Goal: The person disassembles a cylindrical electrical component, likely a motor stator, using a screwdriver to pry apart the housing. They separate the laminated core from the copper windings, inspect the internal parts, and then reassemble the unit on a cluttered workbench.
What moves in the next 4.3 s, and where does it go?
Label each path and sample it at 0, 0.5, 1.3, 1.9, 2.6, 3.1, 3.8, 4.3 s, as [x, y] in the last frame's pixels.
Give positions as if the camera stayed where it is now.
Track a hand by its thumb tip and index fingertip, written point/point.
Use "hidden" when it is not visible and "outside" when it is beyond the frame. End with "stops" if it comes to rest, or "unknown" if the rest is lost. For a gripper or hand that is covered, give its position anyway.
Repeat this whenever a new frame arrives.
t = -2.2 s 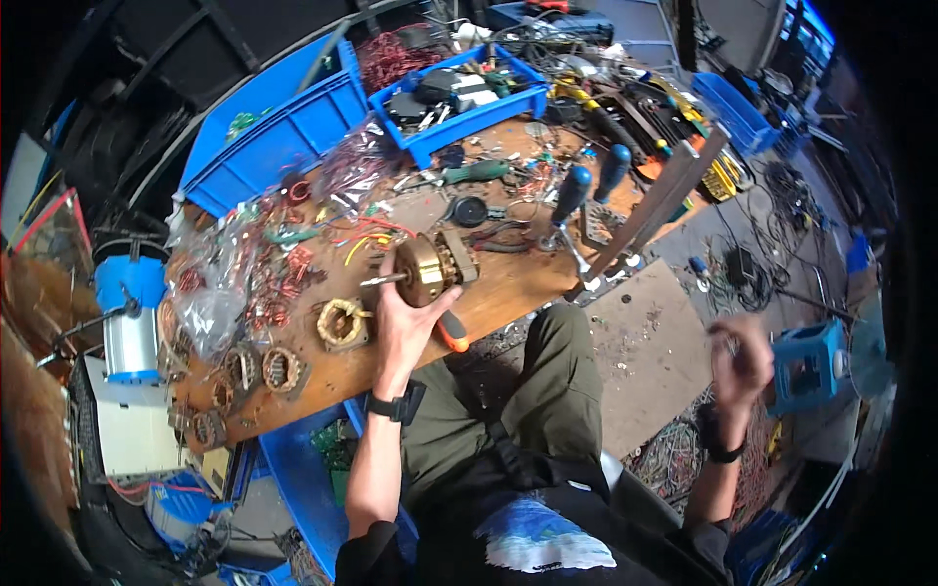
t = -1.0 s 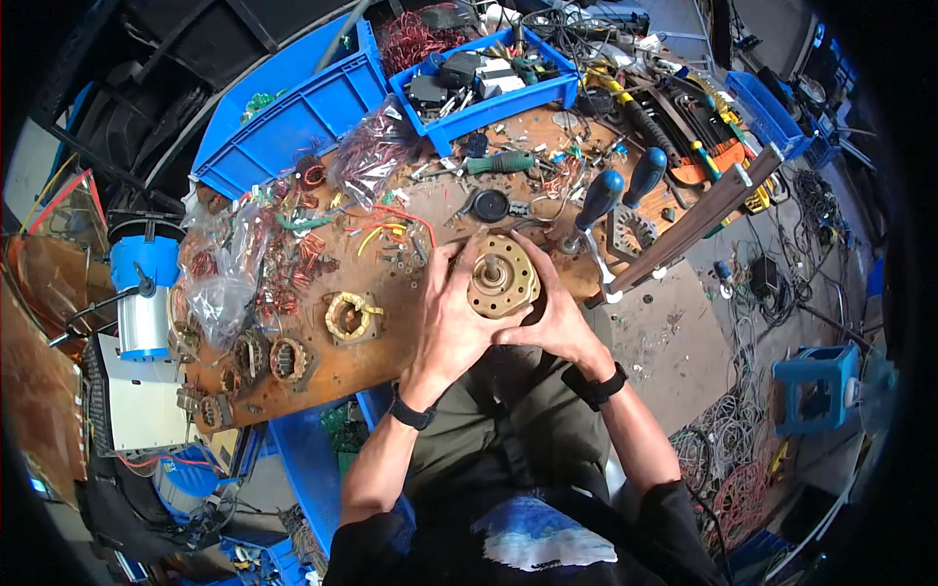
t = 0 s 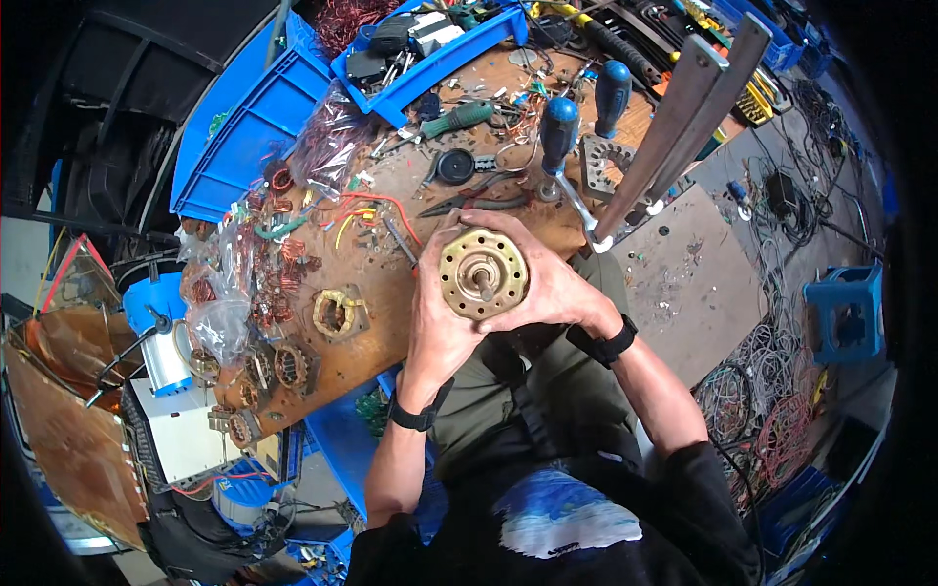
electric motor with brass end cap and copper windings: [484, 274] [483, 274] [481, 276] [485, 245] [486, 241] [486, 243] [487, 252] [485, 260]
left hand: [502, 299]/[446, 228] [506, 302]/[442, 231] [503, 303]/[440, 233] [502, 288]/[475, 227] [502, 286]/[478, 220] [503, 285]/[456, 217] [501, 288]/[443, 219] [506, 296]/[444, 231]
right hand: [483, 336]/[470, 215] [485, 334]/[473, 218] [485, 335]/[472, 217] [485, 295]/[487, 193] [484, 289]/[488, 192] [483, 290]/[489, 191] [487, 306]/[484, 197] [487, 320]/[481, 203]

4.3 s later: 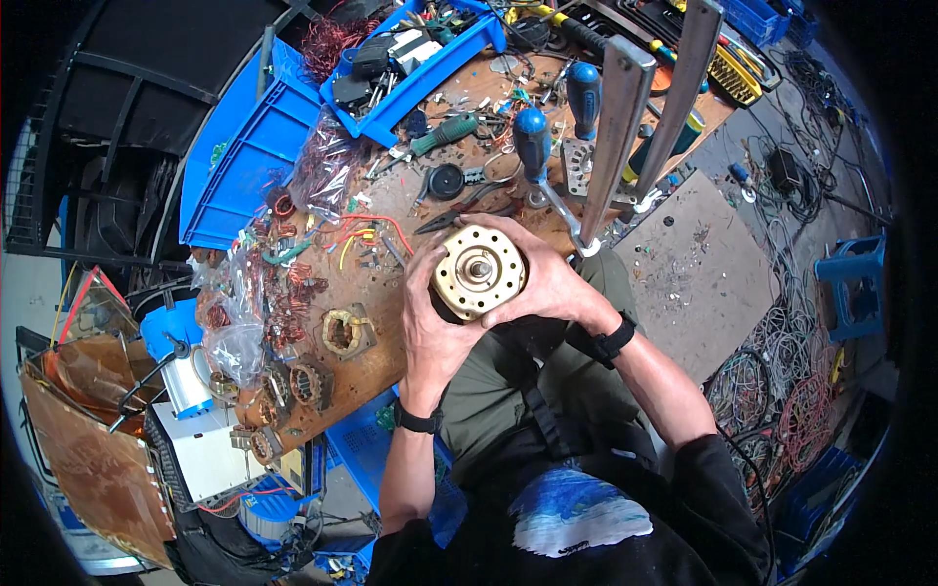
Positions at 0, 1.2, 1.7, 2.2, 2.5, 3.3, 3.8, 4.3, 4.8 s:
electric motor with brass end cap and copper windings: [478, 272] [480, 277] [490, 270] [510, 351] [512, 375] [476, 425] [461, 400] [435, 367] [470, 359]
left hand: [502, 305]/[435, 248] [502, 307]/[440, 250] [504, 334]/[406, 255] [545, 411]/[433, 349] [538, 407]/[441, 381] [497, 458]/[438, 379] [476, 444]/[412, 352] [455, 412]/[395, 326] [491, 385]/[440, 327]
right hand: [483, 331]/[470, 217] [485, 334]/[470, 217] [491, 326]/[493, 212] [600, 348]/[503, 301] [600, 355]/[492, 328] [513, 460]/[483, 352] [495, 455]/[483, 344] [478, 445]/[458, 323] [476, 432]/[472, 321]

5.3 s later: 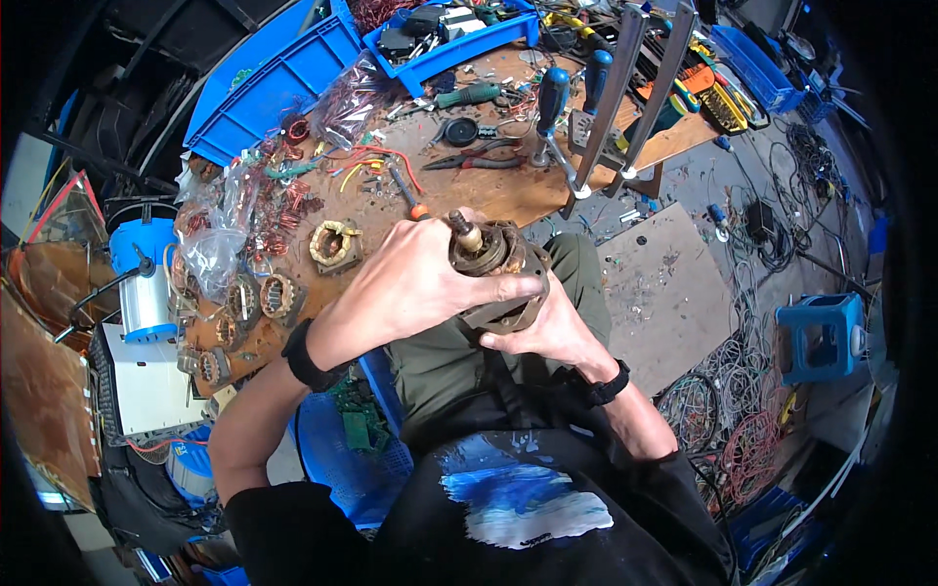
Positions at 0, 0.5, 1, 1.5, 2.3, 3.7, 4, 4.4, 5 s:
electric motor with brass end cap and copper windings: [495, 272] [486, 281] [486, 278] [490, 298] [499, 314] [492, 344] [488, 346] [480, 352] [427, 335]
left hand: [515, 293]/[480, 243] [508, 322]/[475, 245] [506, 325]/[476, 236] [460, 231]/[495, 231] [508, 388]/[501, 258] [504, 399]/[491, 298] [505, 398]/[480, 303] [502, 397]/[462, 308] [448, 377]/[392, 292]
right hand: [481, 345]/[493, 241] [482, 354]/[499, 246] [486, 358]/[496, 238] [489, 371]/[478, 275] [525, 368]/[487, 301] [535, 354]/[491, 315] [531, 355]/[491, 321] [532, 367]/[488, 326] [476, 397]/[444, 299]

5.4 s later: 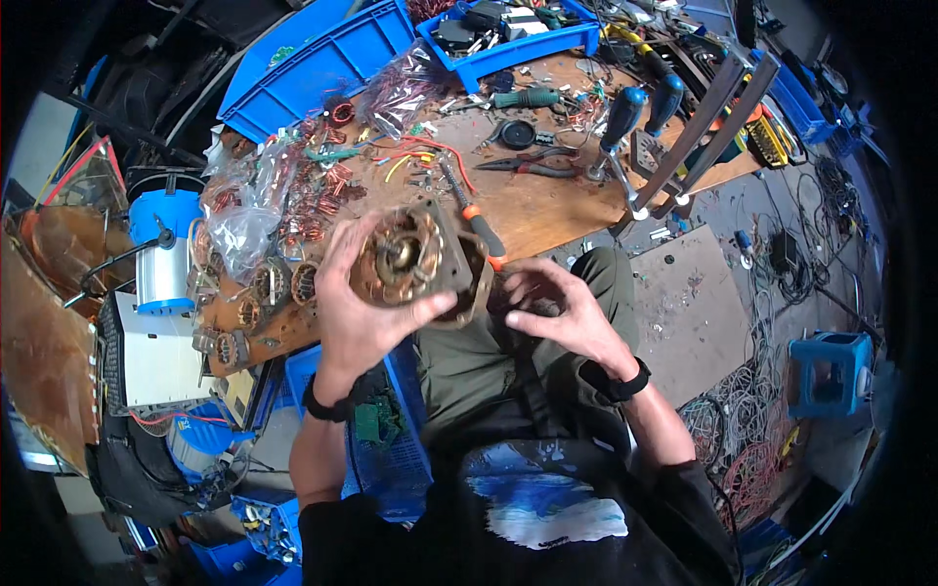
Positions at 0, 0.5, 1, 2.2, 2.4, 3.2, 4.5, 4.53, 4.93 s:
electric motor with brass end cap and copper windings: [418, 264] [420, 214] [409, 217] [418, 225] [416, 221] [406, 220] [401, 209] [400, 210] [407, 224]
screwdriver with orange and black handle: [471, 214] [481, 212] [515, 228] [516, 253] [512, 239] [479, 251] [459, 244] [459, 245] [463, 254]
left hand: [448, 295]/[395, 218] [447, 229]/[389, 179] [429, 225]/[383, 185] [444, 240]/[390, 193] [445, 237]/[392, 187] [432, 230]/[375, 187] [419, 214]/[388, 177] [420, 215]/[387, 177] [428, 241]/[383, 195]
right hand: [511, 326]/[509, 268] [495, 249]/[508, 207] [525, 286]/[535, 231] [526, 312]/[546, 271] [522, 307]/[551, 260] [491, 306]/[504, 271] [471, 290]/[474, 254] [471, 291]/[474, 255] [473, 300]/[478, 264]

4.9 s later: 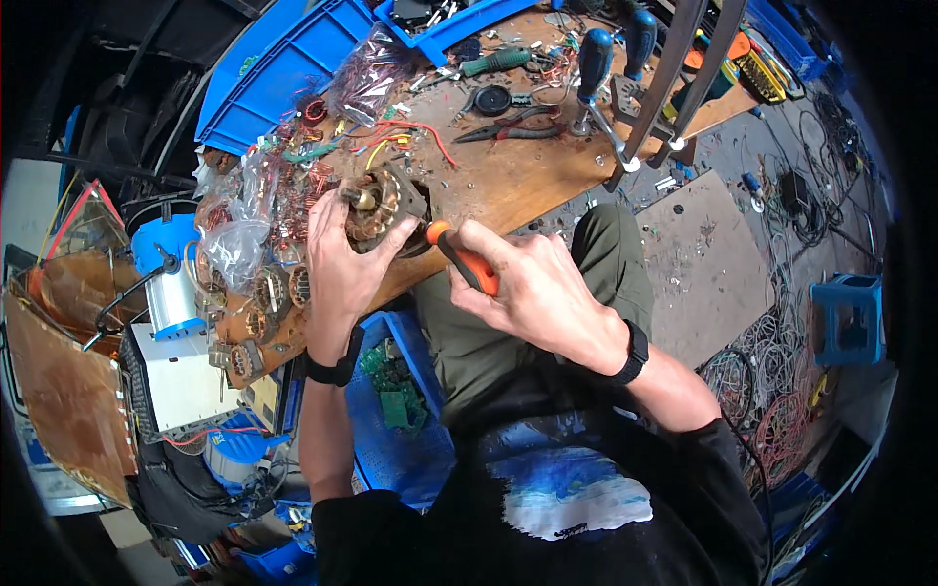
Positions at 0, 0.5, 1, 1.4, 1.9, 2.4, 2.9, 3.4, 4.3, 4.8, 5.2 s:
electric motor with brass end cap and copper windings: [385, 211] [377, 211] [377, 218] [365, 215] [375, 213] [379, 206] [377, 208] [376, 207] [361, 239] [363, 234] [379, 205]
screwdriver with orange and black handle: [440, 234] [438, 239] [433, 247] [424, 244] [428, 240] [434, 223] [427, 228] [435, 233] [402, 280] [407, 274] [421, 250]
left hand: [409, 225]/[357, 186] [409, 221]/[349, 178] [409, 233]/[352, 197] [397, 228]/[334, 179] [401, 225]/[353, 180] [407, 218]/[354, 169] [399, 216]/[363, 177] [410, 217]/[362, 173] [374, 271]/[327, 205] [376, 265]/[332, 197] [404, 226]/[360, 172]
right hand: [458, 280]/[457, 242] [459, 288]/[453, 241] [451, 292]/[459, 258] [442, 288]/[441, 245] [442, 284]/[456, 255] [456, 268]/[470, 243] [447, 275]/[456, 248] [453, 289]/[459, 263] [417, 368]/[413, 295] [414, 342]/[429, 267] [440, 309]/[456, 210]

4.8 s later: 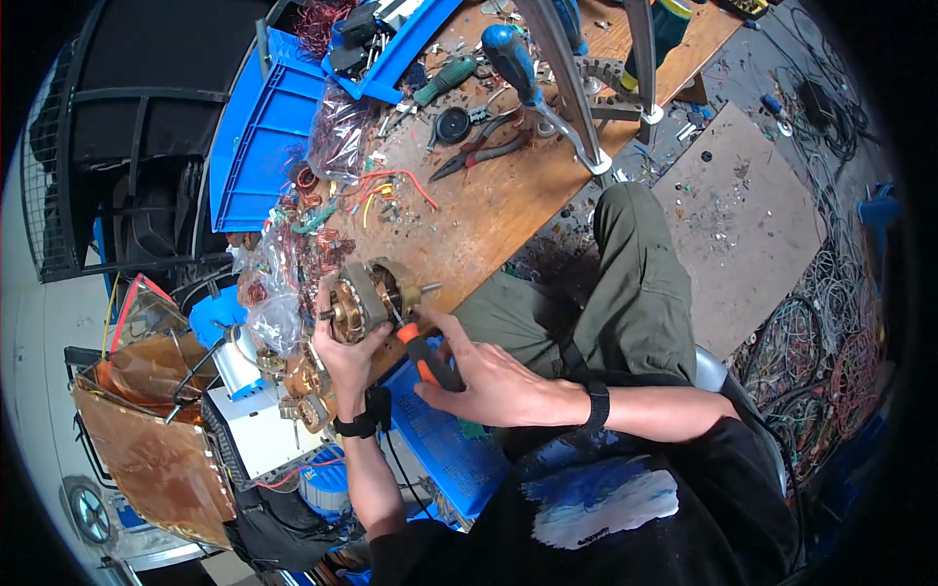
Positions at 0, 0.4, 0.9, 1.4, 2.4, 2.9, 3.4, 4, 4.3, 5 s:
electric motor with brass end cap and copper windings: [369, 299] [372, 274] [373, 284] [372, 273] [535, 266] [762, 251] [827, 225] [864, 220] [845, 233] [800, 246]
screwdriver with orange and black handle: [409, 334] [422, 303] [442, 312] [443, 306] [602, 339] [798, 318] [849, 288] [856, 258] [835, 263] [783, 261]
left hand: [388, 324]/[333, 272] [398, 288]/[347, 246] [410, 304]/[325, 245] [411, 337]/[327, 289] [471, 360]/[461, 340] [455, 364]/[451, 344] [503, 336]/[511, 321] [778, 186]/[793, 180] [777, 159]/[786, 154] [748, 129]/[754, 123]
right hand: [426, 396]/[432, 319] [436, 368]/[427, 275] [378, 335]/[332, 250] [401, 317]/[343, 241] [533, 260]/[533, 182] [817, 213]/[763, 190] [872, 210]/[832, 175] [862, 209]/[871, 198] [837, 228]/[855, 223] [790, 242]/[810, 243]

